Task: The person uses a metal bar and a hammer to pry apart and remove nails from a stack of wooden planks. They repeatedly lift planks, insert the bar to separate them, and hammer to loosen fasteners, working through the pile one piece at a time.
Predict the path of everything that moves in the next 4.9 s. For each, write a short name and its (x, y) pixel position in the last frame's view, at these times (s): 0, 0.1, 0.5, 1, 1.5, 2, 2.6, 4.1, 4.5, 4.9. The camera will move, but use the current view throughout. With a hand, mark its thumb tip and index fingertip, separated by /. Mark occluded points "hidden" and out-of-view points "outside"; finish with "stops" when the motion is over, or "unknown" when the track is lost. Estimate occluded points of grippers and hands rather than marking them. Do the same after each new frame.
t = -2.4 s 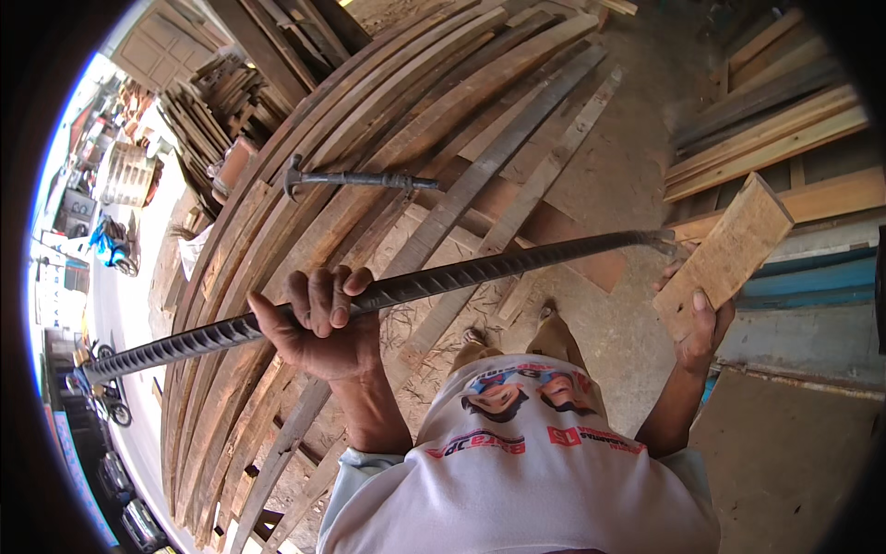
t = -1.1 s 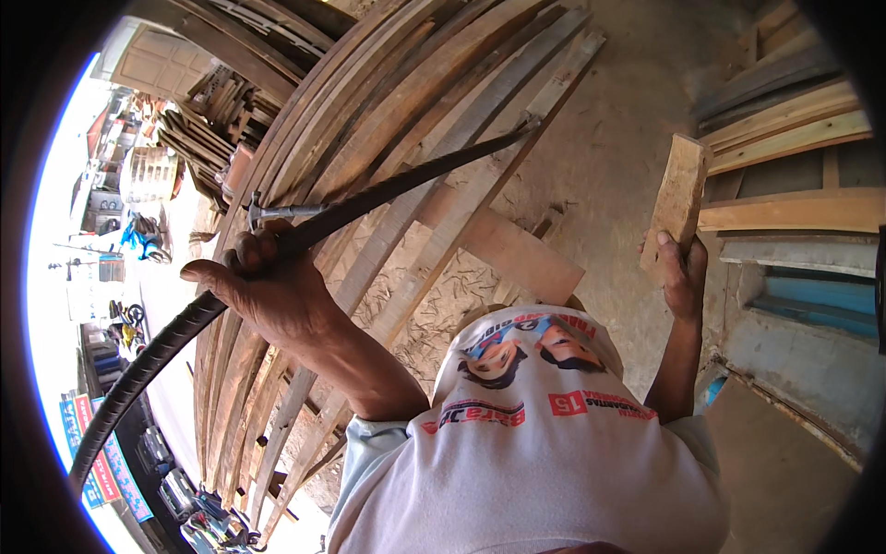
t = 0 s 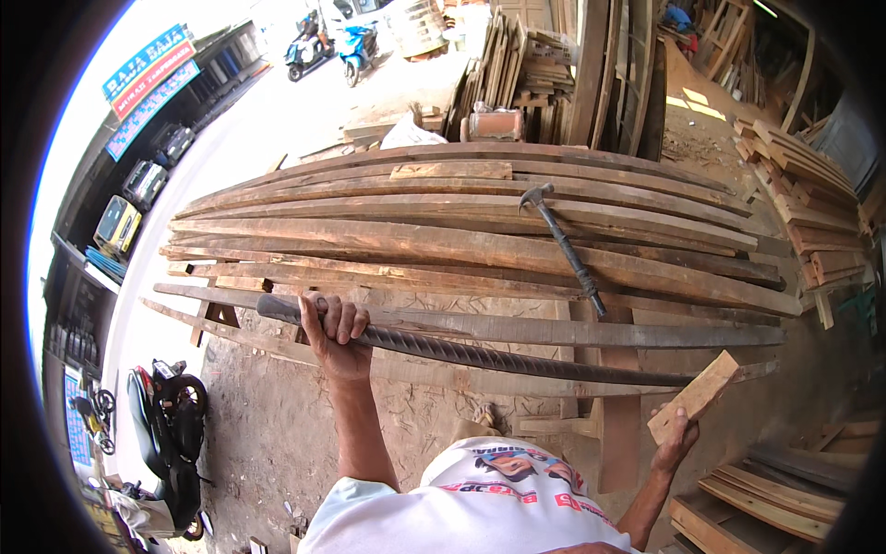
ribbed steel crowbar: (464, 355) (453, 344) (489, 371) (533, 381) (532, 376) (559, 369) (644, 364) (575, 378) (524, 390) (401, 344)
short wooden block: (695, 396) (684, 390) (688, 393) (719, 410) (729, 435) (709, 434) (660, 424) (690, 389) (688, 388) (695, 382)
left hand: (293, 299)/(316, 310) (294, 288)/(314, 301) (294, 321)/(312, 330) (294, 332)/(310, 345) (258, 322)/(281, 347) (457, 344)/(491, 338) (586, 325)/(593, 361) (173, 332)/(225, 339) (252, 365)/(279, 369) (265, 356)/(308, 363)
right hand: (684, 409)/(678, 399) (673, 404)/(666, 393) (677, 407)/(665, 401) (711, 419)/(700, 410) (721, 444)/(711, 433) (695, 455)/(705, 452) (650, 446)/(673, 434) (682, 399)/(707, 399) (676, 404)/(697, 399) (680, 403)/(710, 398)

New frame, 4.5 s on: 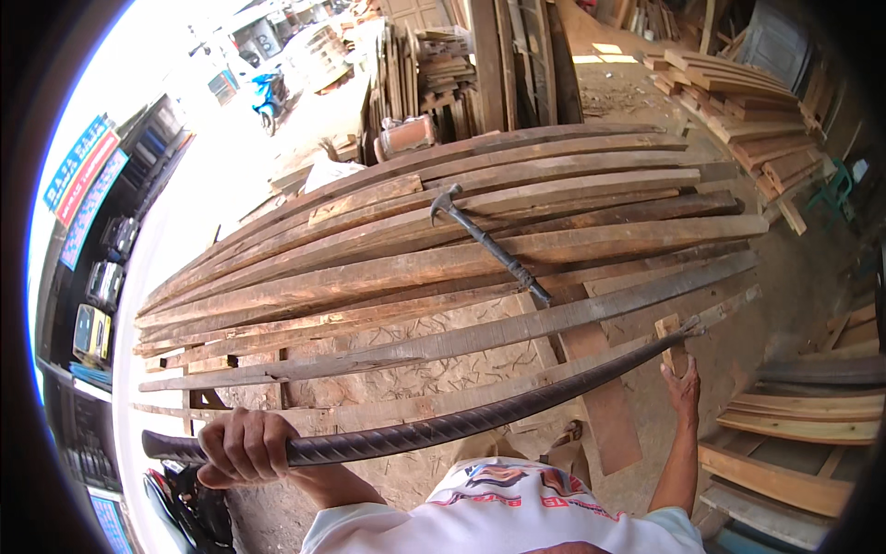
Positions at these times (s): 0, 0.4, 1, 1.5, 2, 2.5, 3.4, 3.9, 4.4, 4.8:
ribbed steel crowbar: (464, 422) (304, 423) (421, 410) (499, 422) (538, 406) (562, 421) (511, 467) (496, 400) (561, 298) (586, 284)
short wooden block: (673, 345) (679, 335) (682, 339) (678, 345) (672, 341) (679, 336) (544, 417) (590, 346) (702, 277) (728, 282)
left hand: (206, 464)/(232, 460) (211, 455)/(248, 452) (273, 420)/(297, 422) (329, 447)/(345, 453) (316, 447)/(329, 459) (375, 486)/(383, 494) (316, 520)/(332, 523) (149, 451)/(179, 458) (219, 170)/(220, 178) (230, 22)/(200, 55)
right hand: (664, 365)/(686, 352) (669, 362)/(701, 346) (670, 368)/(700, 350) (664, 370)/(695, 352) (660, 370)/(690, 355) (673, 364)/(702, 335) (556, 441)/(568, 403) (580, 387)/(602, 360) (691, 303)/(693, 300) (720, 290)/(715, 291)

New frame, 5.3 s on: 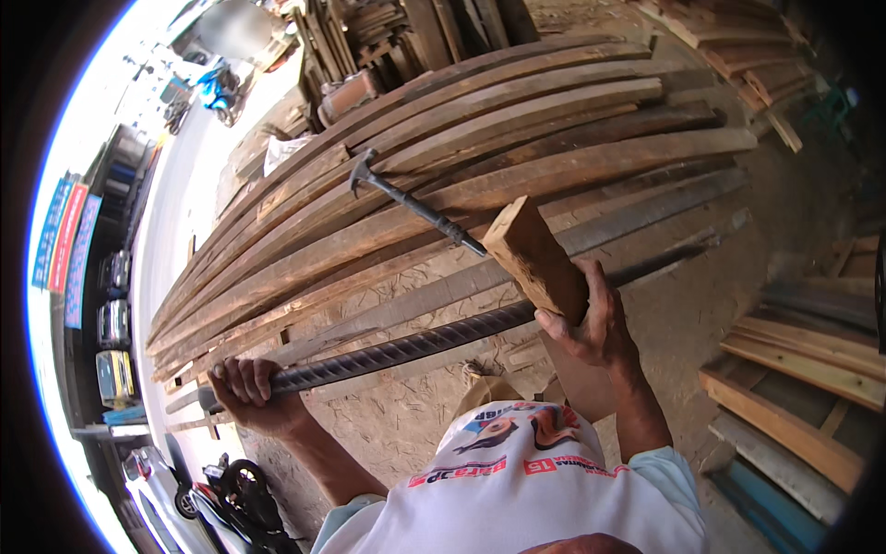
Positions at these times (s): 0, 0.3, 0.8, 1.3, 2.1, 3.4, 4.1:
ribbed steel crowbar: (464, 331) (386, 354) (337, 392) (381, 384) (446, 331) (528, 265) (715, 187)
short wooden block: (536, 260) (523, 284) (534, 280) (522, 291) (708, 343) (673, 289) (676, 266)
left hand: (210, 374)/(224, 383) (246, 394)/(249, 368) (285, 370)/(280, 354) (310, 374)/(308, 364) (405, 320)/(438, 302) (563, 224)/(578, 256) (736, 46)/(697, 128)
right hand: (546, 314)/(570, 262) (519, 338)/(540, 282) (539, 309)/(547, 261) (527, 315)/(528, 270) (697, 353)/(710, 340) (667, 311)/(684, 296) (667, 280)/(688, 272)

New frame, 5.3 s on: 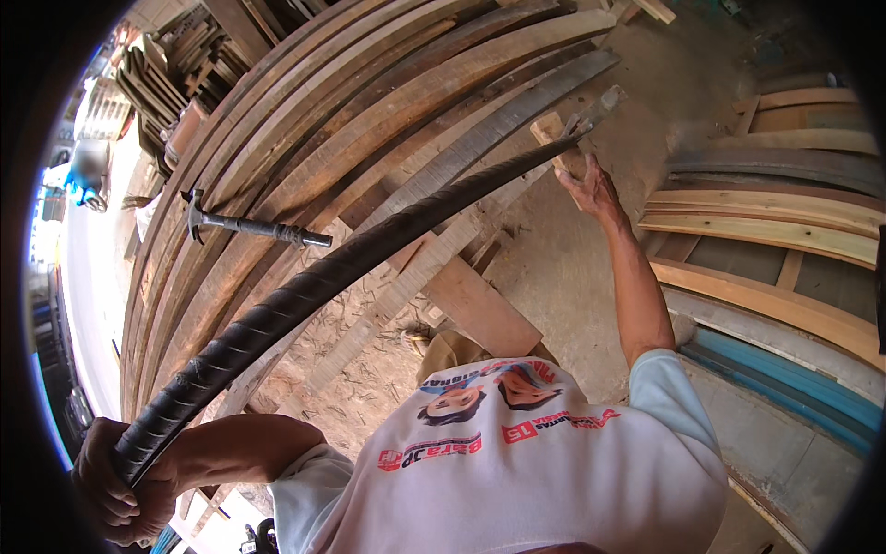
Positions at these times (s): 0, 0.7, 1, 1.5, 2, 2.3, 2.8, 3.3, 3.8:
ribbed steel crowbar: hidden (346, 228) (335, 285) (229, 447) (266, 417) (315, 430) (334, 404) (372, 355) (332, 374)
short wooden block: (561, 147) (558, 157) (567, 153) (570, 152) (562, 147) (578, 155) (569, 149) (568, 143) (562, 132)

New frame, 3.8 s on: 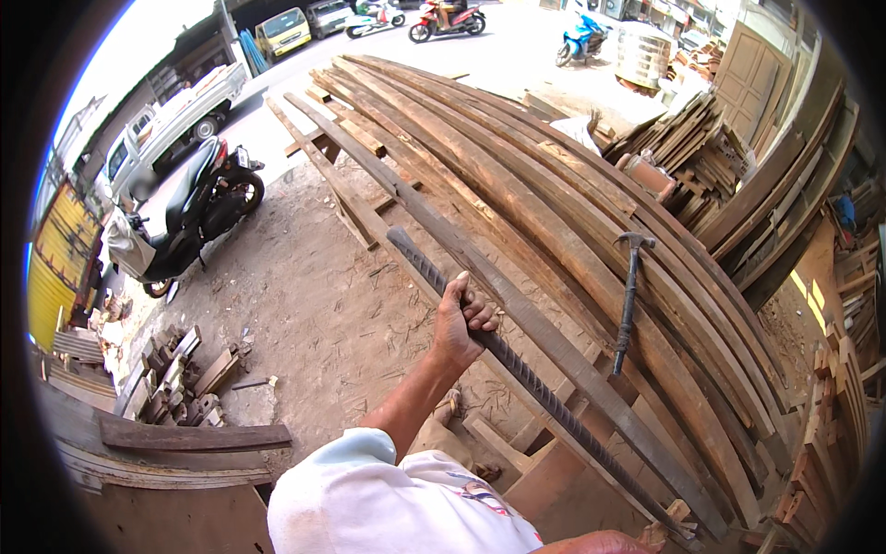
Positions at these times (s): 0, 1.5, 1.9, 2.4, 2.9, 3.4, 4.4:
ribbed steel crowbar: (540, 392) (565, 440) (555, 438) (540, 430) (523, 457) (482, 486) (460, 453)
short wooden block: (664, 524) (654, 530) (653, 529) (656, 523) (660, 520) (679, 500) (628, 422)
left hand: (463, 273)/(467, 297) (456, 271)/(446, 294) (447, 285)/(438, 305) (434, 295)/(427, 311) (404, 358)/(397, 368) (361, 392)/(355, 394) (370, 361)/(371, 365)
right hand: (647, 530)/(644, 539) (637, 533)/(649, 546) (635, 531)/(649, 544) (635, 527)/(645, 538) (641, 525)/(651, 537) (657, 518)/(678, 521) (512, 429)/(541, 421)

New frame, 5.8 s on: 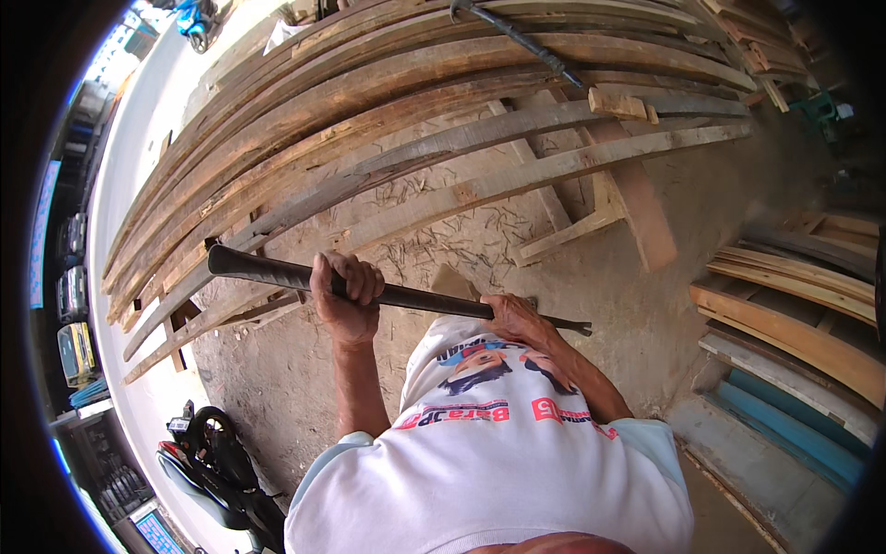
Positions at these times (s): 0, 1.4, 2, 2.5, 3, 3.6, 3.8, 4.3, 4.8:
ribbed steel crowbar: (436, 302) (531, 263) (565, 215) (569, 211) (557, 213) stops
left hand: (315, 259)/(344, 277) (553, 307)/(564, 296) (512, 299)/(507, 286) (586, 318)/(579, 297) (541, 346)/(548, 334) (502, 355)/(530, 336) (524, 362)/(544, 350) (544, 360)/(543, 348) (309, 325)/(323, 329)
right hand: (479, 320)/(487, 308) (527, 279)/(530, 284) (570, 198)/(581, 206) (561, 208)/(579, 220) (505, 260)/(516, 258) (492, 269)/(508, 260) (486, 271)/(502, 260) (472, 282)/(484, 274) (353, 255)/(355, 234)

